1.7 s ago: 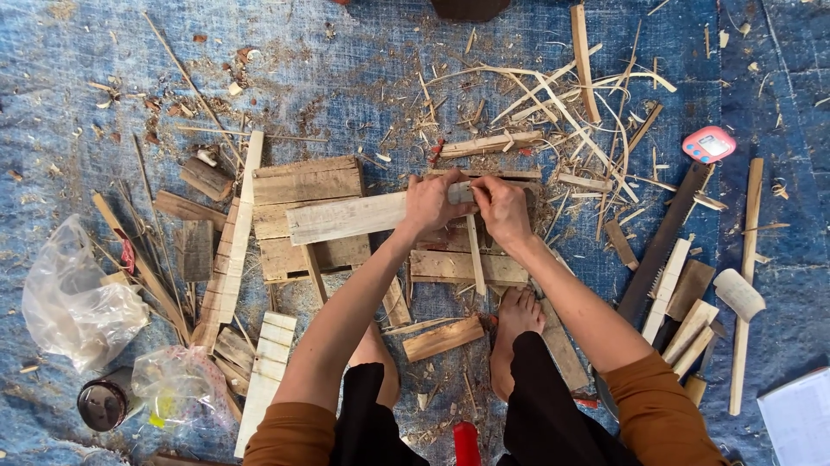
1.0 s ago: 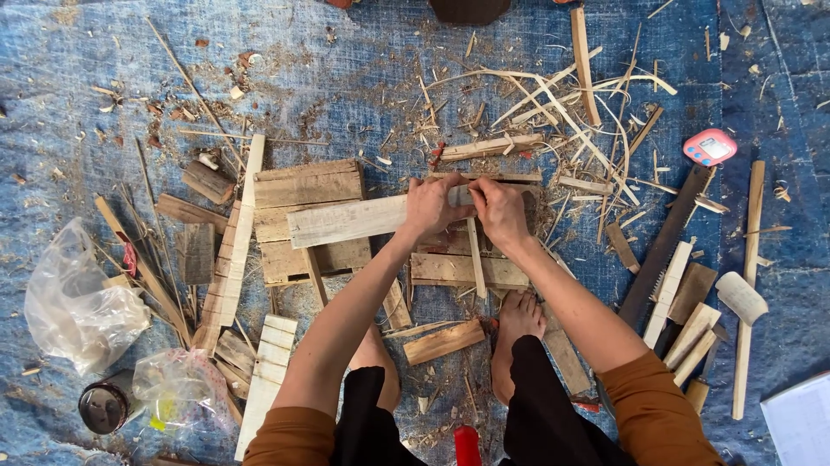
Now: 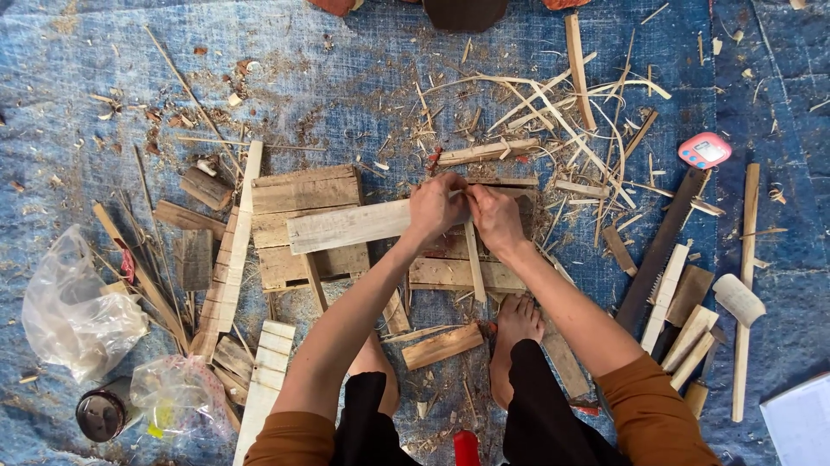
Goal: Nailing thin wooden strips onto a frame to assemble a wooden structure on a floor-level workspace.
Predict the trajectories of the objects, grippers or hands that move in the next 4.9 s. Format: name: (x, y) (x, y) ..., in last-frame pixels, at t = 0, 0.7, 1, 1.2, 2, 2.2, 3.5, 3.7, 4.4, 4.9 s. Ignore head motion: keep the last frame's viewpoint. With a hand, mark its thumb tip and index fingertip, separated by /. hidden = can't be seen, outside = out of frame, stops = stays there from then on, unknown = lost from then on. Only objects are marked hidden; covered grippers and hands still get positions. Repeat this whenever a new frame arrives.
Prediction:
dark claw hammer: hidden hidden hidden hidden (526, 246) (527, 247) (501, 236) stops
left hand: (462, 196)/(468, 188) (467, 202)/(467, 194) (467, 200)/(466, 194) (468, 200)/(466, 196) (478, 214)/(467, 194) stops
right hand: (467, 197)/(465, 192) (476, 199)/(470, 188) (478, 201)/(471, 187) (494, 206)/(486, 188) (523, 260)/(535, 247) (524, 259)/(535, 246) (495, 238)/(503, 209) stops

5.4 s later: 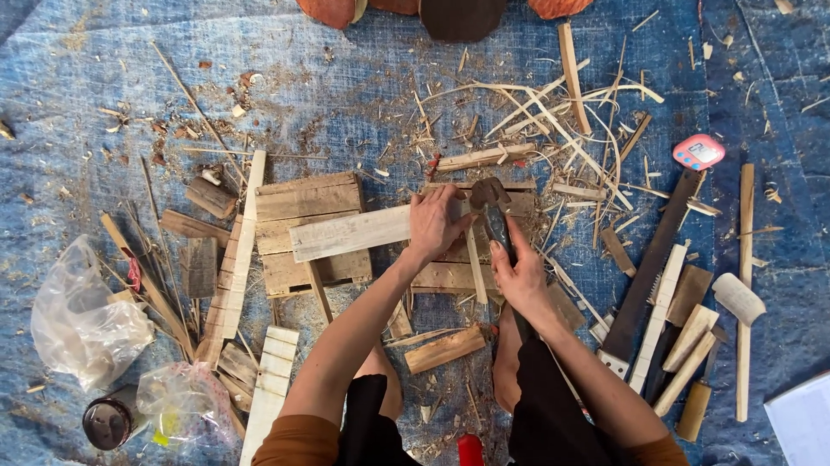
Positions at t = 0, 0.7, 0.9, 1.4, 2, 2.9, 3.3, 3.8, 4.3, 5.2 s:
left hand: (475, 222)/(463, 200) (476, 221)/(464, 202) (475, 221)/(464, 198) (474, 222)/(463, 201) (471, 222)/(459, 191) (470, 222)/(448, 171) (472, 223)/(453, 174) (474, 225)/(456, 198) stops
right hand: (497, 247)/(505, 219) (493, 246)/(500, 219) (493, 244)/(499, 217) (492, 244)/(499, 217) (483, 238)/(491, 209) (482, 234)/(488, 204) (485, 232)/(492, 202) (495, 240)/(504, 214) (493, 250)/(501, 225) (496, 247)/(505, 222)

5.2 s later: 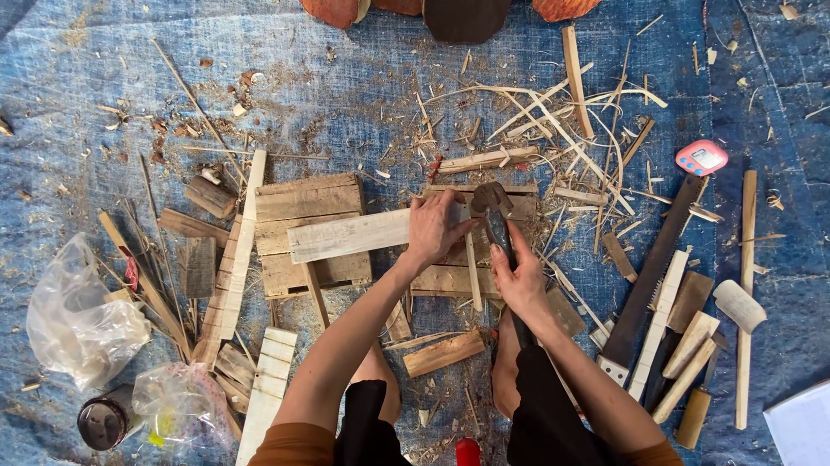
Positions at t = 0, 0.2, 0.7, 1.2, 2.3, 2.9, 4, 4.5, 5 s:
wide pale wooden plank with attached leg: (377, 230) (378, 230) (378, 230) (377, 230) (371, 236) (365, 245) (382, 285) (380, 276) (391, 253)
short pale wooden slat: (472, 265) (472, 265) (472, 265) (472, 265) (472, 265) (410, 321) (533, 435) (527, 406) (574, 358)
dark claw hammer: (503, 243) (501, 243) (502, 243) (500, 241) (572, 274) (597, 309) stops
left hand: (475, 226)/(461, 203) (474, 225)/(461, 202) (460, 209)/(463, 203) (463, 207)/(465, 204) (452, 209)/(455, 204) (448, 218)/(448, 214) (467, 255)/(467, 248) (456, 243)/(457, 238) (472, 222)/(474, 216)
right hand: (497, 248)/(506, 223) (496, 248)/(505, 223) (496, 248)/(505, 224) (494, 246)/(502, 218) (567, 278)/(576, 253) (457, 250)/(456, 238) (495, 279)/(502, 264) (492, 303)/(499, 280) (494, 303)/(498, 268)

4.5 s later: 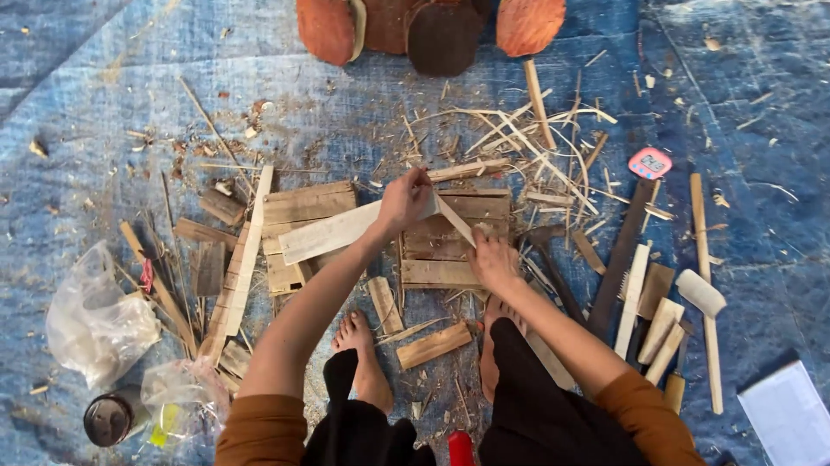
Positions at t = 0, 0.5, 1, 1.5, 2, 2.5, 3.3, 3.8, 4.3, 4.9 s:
wide pale wooden plank with attached leg: (359, 225) (369, 207) stops
short pale wooden slat: (458, 224) (461, 170) (459, 186) (457, 185) (456, 192) (456, 192) (459, 198) (459, 201) (459, 206) (458, 208)
left hand: (428, 190)/(428, 185) (442, 173)/(443, 168) stops
right hand: (468, 250)/(473, 230) (466, 242)/(469, 212) (463, 248)/(463, 216) (464, 245)/(464, 210) (466, 245)/(464, 215) (467, 243)/(464, 212) (466, 241)/(464, 210) (450, 172)/(444, 152) (447, 162)/(443, 157) (443, 165)/(445, 174)

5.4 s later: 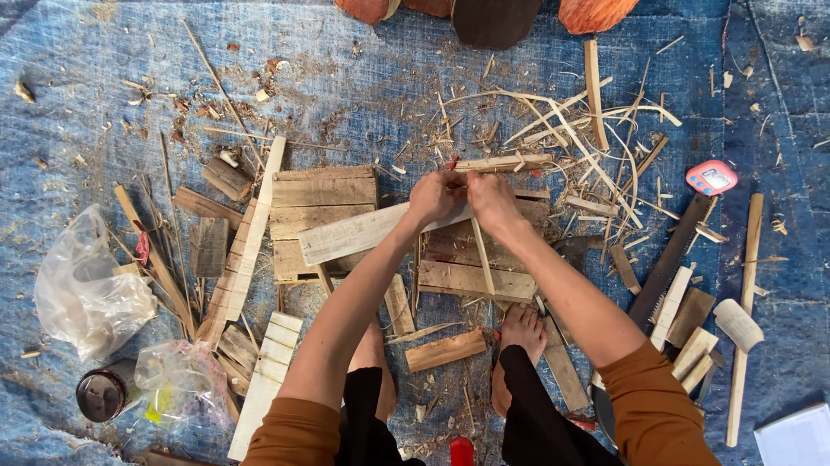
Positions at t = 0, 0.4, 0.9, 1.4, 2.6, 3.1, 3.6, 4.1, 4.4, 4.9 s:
dark claw hammer: (580, 263) (580, 263) (580, 263) (580, 263) (580, 263) (587, 287) (598, 304) stops
left hand: (461, 193)/(466, 186) (462, 195)/(468, 188) (473, 214)/(466, 189) (468, 204)/(461, 184) (468, 196)/(469, 192) stops
right hand: (469, 195)/(469, 205) (466, 182)/(466, 202) (467, 179)/(467, 202) (468, 190)/(470, 201) (501, 219)/(492, 192) (573, 286)/(592, 273) (518, 255)/(533, 238) (482, 254)/(480, 221) (483, 254)/(480, 221) (482, 252)/(482, 241)

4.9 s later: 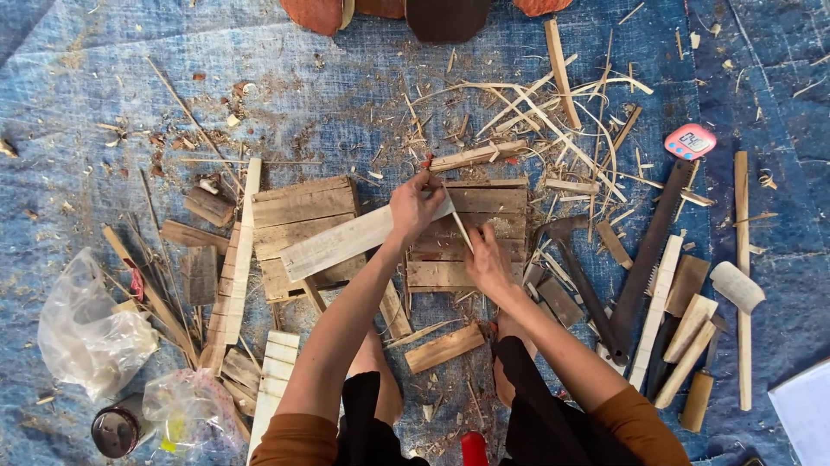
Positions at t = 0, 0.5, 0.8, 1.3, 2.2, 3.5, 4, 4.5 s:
dark claw hammer: (584, 283) (584, 283) (576, 272) (567, 247) (471, 221) (472, 221) (472, 219) (476, 228)
right hand: (467, 244)/(466, 233) (484, 242)/(490, 225) (563, 271)/(584, 261) (552, 249)/(562, 251) (464, 218)/(470, 208) (467, 219)/(472, 210) (466, 217)/(473, 208) (471, 231)/(475, 223)

